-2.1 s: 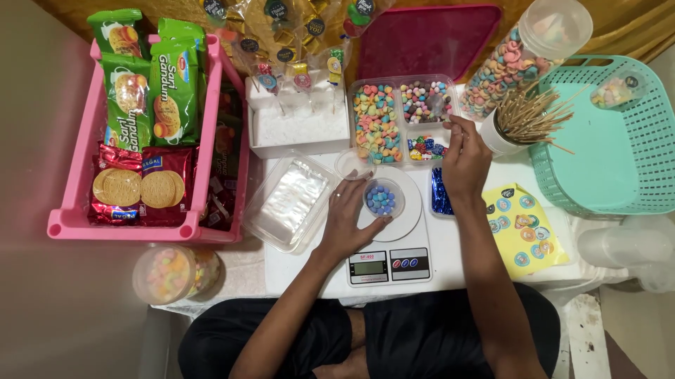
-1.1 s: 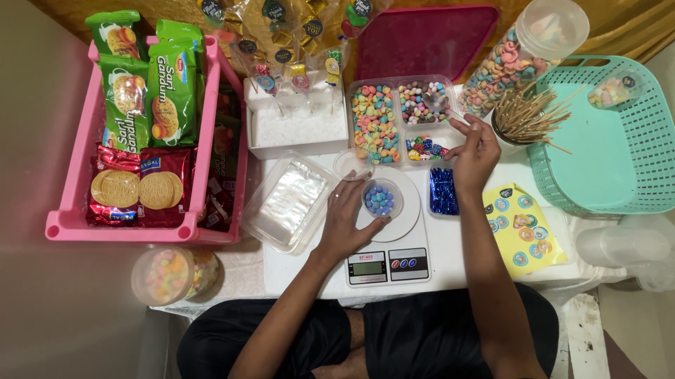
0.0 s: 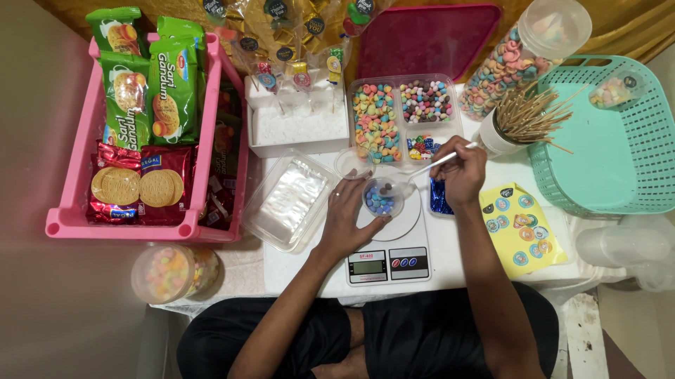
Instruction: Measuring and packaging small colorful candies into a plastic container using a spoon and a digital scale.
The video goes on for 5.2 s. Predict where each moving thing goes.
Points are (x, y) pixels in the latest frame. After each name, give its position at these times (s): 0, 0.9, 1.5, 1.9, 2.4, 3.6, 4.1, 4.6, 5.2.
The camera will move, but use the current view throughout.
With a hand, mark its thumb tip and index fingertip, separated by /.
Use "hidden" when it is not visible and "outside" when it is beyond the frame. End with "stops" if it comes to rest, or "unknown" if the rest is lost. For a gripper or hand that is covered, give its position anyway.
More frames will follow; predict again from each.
clear plastic spoon: (424, 169) (413, 176) (411, 177) (406, 179) (448, 111) (434, 118) stops
right hand: (460, 145)/(439, 158) (451, 141)/(432, 156) (445, 148)/(430, 166) (433, 151)/(420, 171) (474, 125)/(460, 116) (456, 127)/(441, 120) stops

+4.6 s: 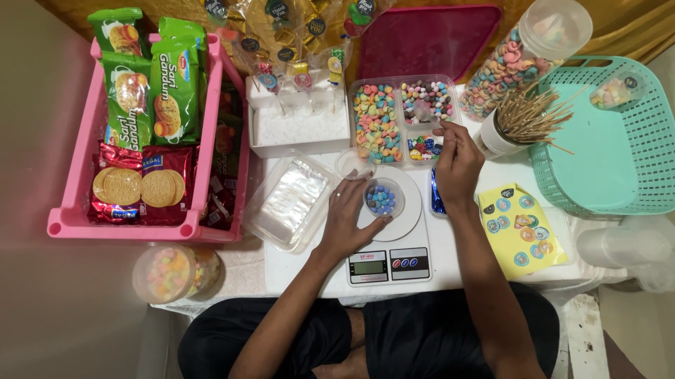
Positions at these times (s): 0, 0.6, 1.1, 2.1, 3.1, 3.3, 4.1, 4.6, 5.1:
clear plastic spoon: (435, 120) (431, 121) (434, 121) (438, 142) (408, 178) (408, 178) (411, 179) (411, 188) (407, 188)
right hand: (452, 130)/(438, 124) (455, 128)/(438, 126) (464, 124)/(447, 119) (491, 128)/(463, 135) (439, 148)/(421, 164) (439, 147)/(422, 164) (445, 148)/(429, 166) (436, 160)/(422, 180) (436, 164)/(419, 184)

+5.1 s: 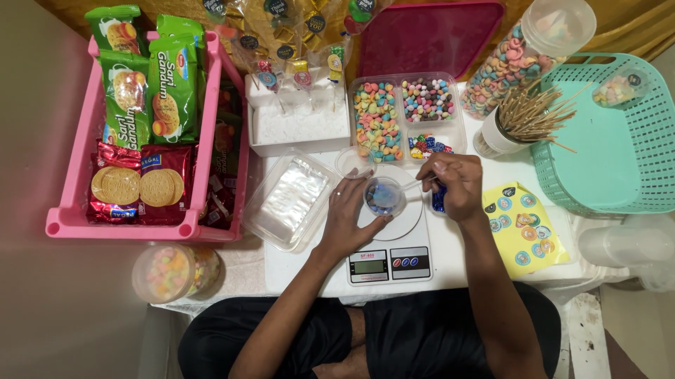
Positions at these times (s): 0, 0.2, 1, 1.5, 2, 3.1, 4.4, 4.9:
clear plastic spoon: (409, 186) (415, 188) (407, 190) (407, 190) (408, 193) (406, 192) (454, 113) (451, 110)
right hand: (439, 162)/(422, 182) (446, 159)/(429, 180) (432, 169)/(416, 188) (432, 169)/(417, 189) (428, 171)/(416, 194) (435, 171)/(416, 190) (467, 120)/(458, 113) (472, 118)/(460, 113)

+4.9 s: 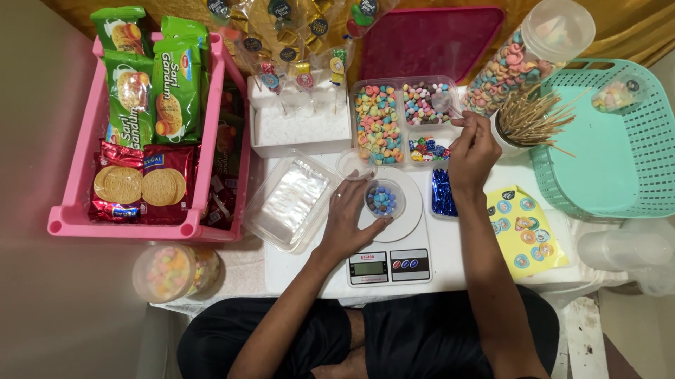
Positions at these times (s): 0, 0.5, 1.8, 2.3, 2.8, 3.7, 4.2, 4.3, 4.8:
clear plastic spoon: (452, 112) (451, 110) (456, 109) (451, 128) (425, 173) (418, 173) (424, 174) (418, 176) (410, 191)
right hand: (474, 119)/(461, 114) (466, 119)/(456, 114) (483, 122)/(471, 112) (496, 132)/(472, 131) (467, 143)/(443, 160) (449, 143)/(433, 162) (461, 145)/(443, 163) (446, 155)/(431, 166) (437, 188)/(426, 187)

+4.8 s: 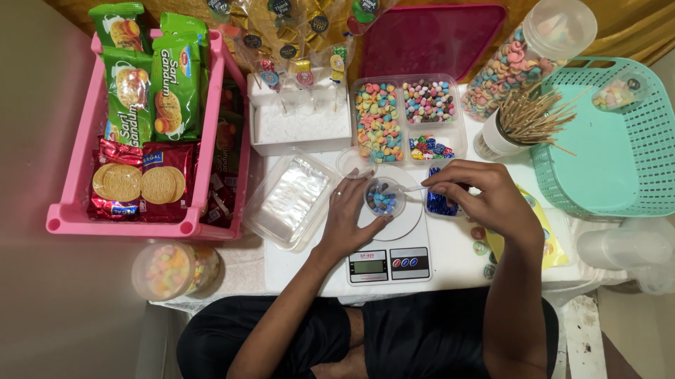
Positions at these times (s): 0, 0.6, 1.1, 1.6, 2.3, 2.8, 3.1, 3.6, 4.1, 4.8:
clear plastic spoon: (411, 189) (406, 186) (404, 187) (404, 188) (451, 116) (450, 108) (452, 106) (454, 107) (455, 118) (438, 158)
right hand: (439, 186)/(427, 185) (430, 185)/(419, 185) (428, 187)/(418, 189) (428, 185)/(417, 190) (473, 126)/(466, 117) (464, 115)/(459, 107) (466, 115)/(460, 106) (473, 120)/(467, 108) (490, 125)/(475, 120) (476, 145)/(461, 150)

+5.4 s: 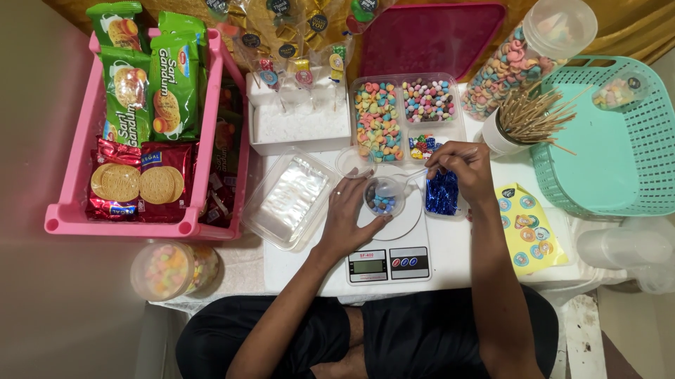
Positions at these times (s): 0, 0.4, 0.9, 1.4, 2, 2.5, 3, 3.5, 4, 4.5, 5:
clear plastic spoon: (415, 175) (414, 174) (410, 189) (405, 193) (404, 191) (404, 192) (403, 191) (402, 190) (408, 185) (405, 190) (446, 125)
right hand: (440, 160)/(429, 167) (443, 159)/(430, 167) (439, 193)/(427, 188) (428, 197)/(419, 197) (428, 196)/(419, 197) (427, 195)/(420, 198) (426, 192)/(419, 195) (424, 189)/(415, 190) (425, 181)/(415, 182) (427, 187)/(419, 191) (474, 129)/(459, 125)

